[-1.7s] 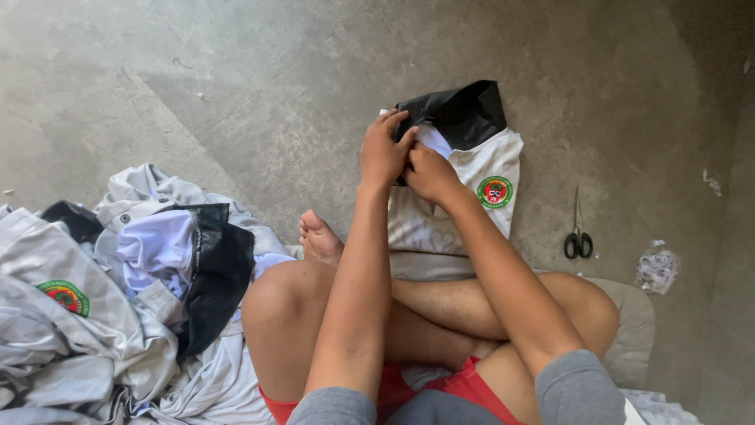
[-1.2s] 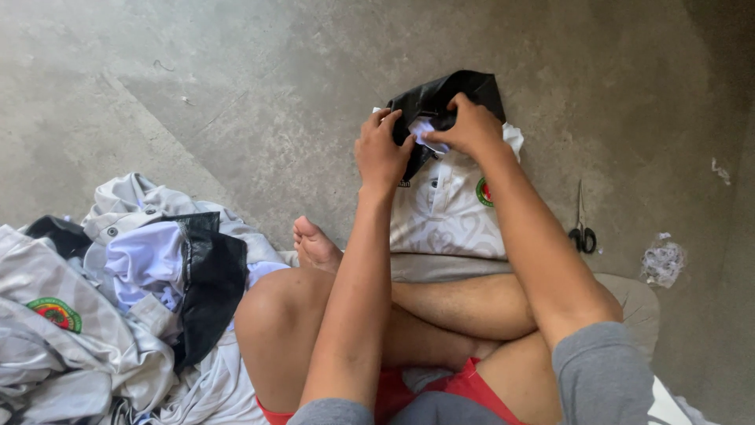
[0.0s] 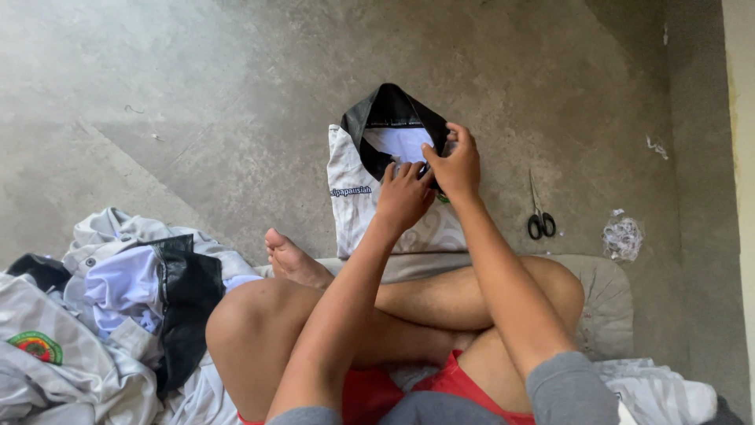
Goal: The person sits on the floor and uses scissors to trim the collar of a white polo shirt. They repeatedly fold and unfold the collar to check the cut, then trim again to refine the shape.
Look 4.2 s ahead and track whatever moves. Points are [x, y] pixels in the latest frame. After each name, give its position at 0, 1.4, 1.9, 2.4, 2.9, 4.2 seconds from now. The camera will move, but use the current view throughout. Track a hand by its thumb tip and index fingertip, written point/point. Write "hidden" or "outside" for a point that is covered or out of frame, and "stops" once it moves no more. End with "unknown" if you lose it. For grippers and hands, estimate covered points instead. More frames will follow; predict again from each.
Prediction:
white polo shirt with black collar: [395, 177] [408, 192] [402, 196] stops
left hand: [432, 194]/[432, 173] [351, 129]/[354, 133] [337, 137]/[347, 143] [352, 134]/[343, 140] [365, 166]/[368, 166] [380, 203]/[370, 198]
right hand: [424, 147]/[450, 126] [475, 137]/[466, 143] [472, 148]/[462, 153] [470, 145]/[471, 153] [471, 176]/[464, 174] [459, 205]/[463, 204]

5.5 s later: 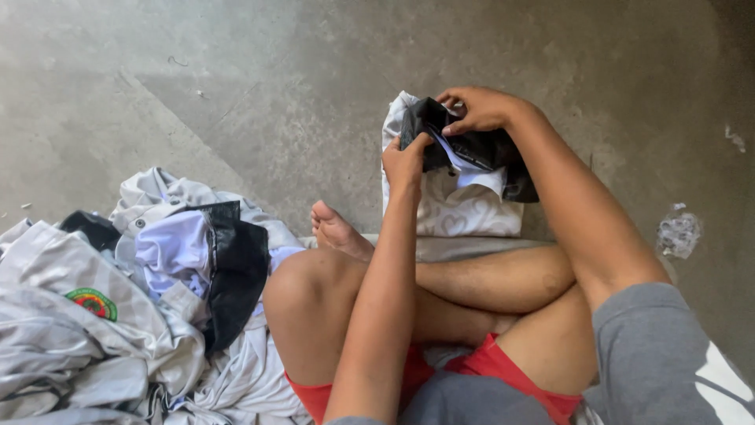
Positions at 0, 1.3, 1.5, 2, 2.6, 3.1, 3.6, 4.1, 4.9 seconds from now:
left hand: [432, 137]/[421, 136] [418, 140]/[427, 134] [414, 135]/[421, 127] [410, 134]/[415, 127] [501, 183]/[515, 155] [502, 165]/[492, 163] [439, 171]/[445, 150] [446, 170]/[442, 160] [443, 148]/[441, 142]
right hand: [445, 134]/[439, 104] [467, 160]/[466, 148] [481, 157]/[489, 149] [492, 172]/[508, 132] [524, 175]/[525, 167] [527, 178]/[521, 179] [551, 158]/[540, 158] [494, 189]/[495, 172] [527, 168]/[532, 164]

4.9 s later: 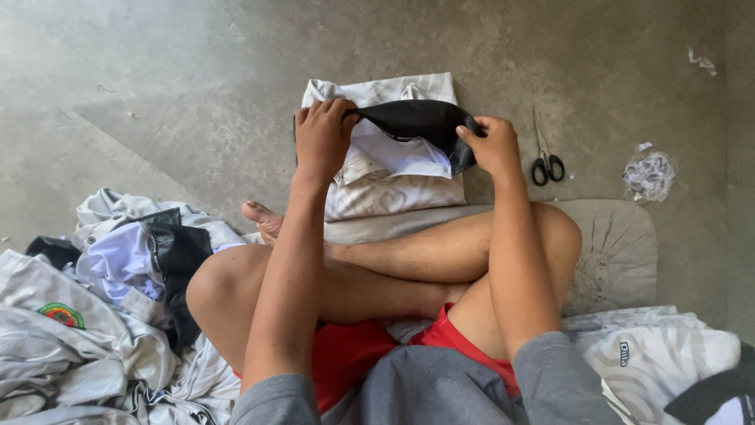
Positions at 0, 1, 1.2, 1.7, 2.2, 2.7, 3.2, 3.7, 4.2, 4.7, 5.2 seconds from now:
white polo shirt with black collar: [386, 146] [384, 147] [383, 148] [383, 149] [386, 147] [384, 131] [385, 126] [385, 134] stops
left hand: [357, 119]/[353, 113] [366, 120]/[358, 95] [435, 158]/[420, 153] [355, 133]/[358, 118] [323, 124]/[320, 115] [312, 52]/[312, 53] [304, 69]/[283, 73] [330, 138]/[331, 156] [388, 162]/[380, 136] [387, 150]/[386, 118] [392, 162]/[395, 142]
right hand: [458, 126]/[466, 122] [464, 128]/[459, 124] [452, 129]/[450, 121] [450, 135]/[458, 108] [439, 138]/[435, 126] [442, 56]/[438, 49] [454, 59]/[466, 37] [407, 173]/[409, 150] [397, 169]/[411, 131] [394, 158]/[392, 124] [405, 127]/[402, 117]

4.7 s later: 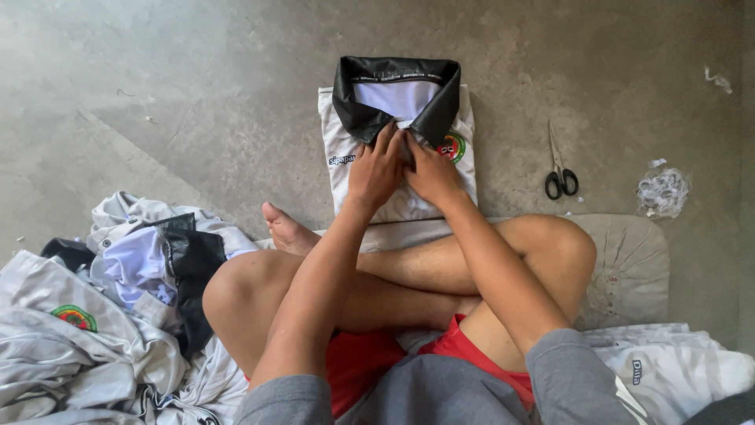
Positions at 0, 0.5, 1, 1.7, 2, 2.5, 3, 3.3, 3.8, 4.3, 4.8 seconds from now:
black-handled scissors: [558, 168] [558, 168] [558, 168] [558, 168] [558, 168] [558, 168] [547, 159] [549, 166] [551, 160] [462, 164] [445, 184]
left hand: [398, 160]/[398, 129] [403, 172]/[406, 152] [397, 135]/[403, 125] [428, 154]/[422, 145] [407, 149]/[407, 148] [424, 170]/[424, 164] [515, 194]/[521, 182] [522, 191]/[519, 186] [464, 193]/[473, 181] [419, 158]/[418, 156] [434, 168]/[438, 157]
right hand: [405, 168]/[404, 135] [419, 139]/[417, 130] [425, 143]/[425, 139] [433, 164]/[431, 160] [434, 165]/[431, 161] [433, 171]/[432, 168] [539, 176]/[545, 164] [552, 187]/[565, 176] [548, 182]/[571, 175] [458, 195]/[457, 171] [431, 217]/[440, 188]

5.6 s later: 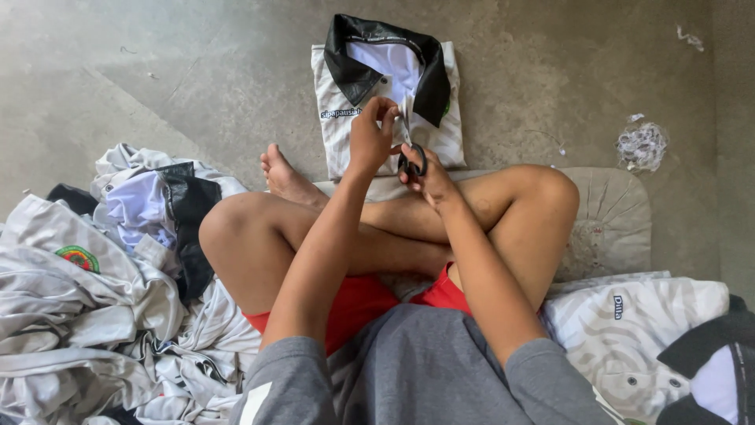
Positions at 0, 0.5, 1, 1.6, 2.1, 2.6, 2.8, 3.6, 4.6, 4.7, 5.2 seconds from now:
black-handled scissors: [408, 139] [406, 126] [424, 125] [580, 119] [539, 131] [622, 122] [595, 134] [538, 137] [525, 92] stops
left hand: [389, 108]/[392, 108] [390, 116]/[392, 116] [376, 110]/[380, 110] [542, 116]/[537, 117] [513, 121]/[510, 125] [527, 134]/[516, 135] [560, 153]/[554, 150] [442, 104]/[444, 104] [335, 28]/[320, 29] [339, 28]/[332, 29] [338, 52]/[337, 32]
right hand: [400, 142]/[395, 154] [400, 127]/[400, 145] [415, 124]/[407, 126] [559, 136]/[565, 124] [530, 148]/[531, 132] [607, 139]/[619, 129] [580, 149]/[591, 135] [535, 121]/[536, 119] [435, 48]/[443, 52] [434, 53]/[439, 53] [441, 35]/[437, 38]

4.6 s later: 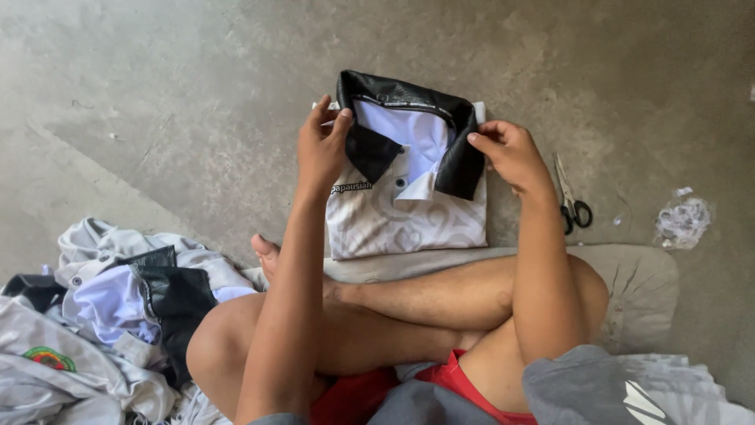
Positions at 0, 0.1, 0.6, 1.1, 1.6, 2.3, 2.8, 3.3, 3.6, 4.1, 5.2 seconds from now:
left hand: [348, 110]/[328, 98] [353, 111]/[343, 102] [351, 147]/[351, 119] [356, 122]/[345, 133] [336, 137]/[328, 137] [344, 136]/[341, 150] [379, 139]/[358, 128] [398, 172]/[357, 195] [372, 120]/[373, 133] [362, 144]/[365, 112] [390, 167]/[388, 138]
right hand: [469, 136]/[477, 133] [466, 142]/[472, 137] [478, 126]/[472, 122] [474, 144]/[472, 146] [463, 141]/[483, 121] [470, 155]/[492, 136] [467, 146]/[492, 102] [445, 151]/[452, 125] [462, 145]/[472, 135] [468, 135]/[482, 93] [453, 138]/[457, 104]

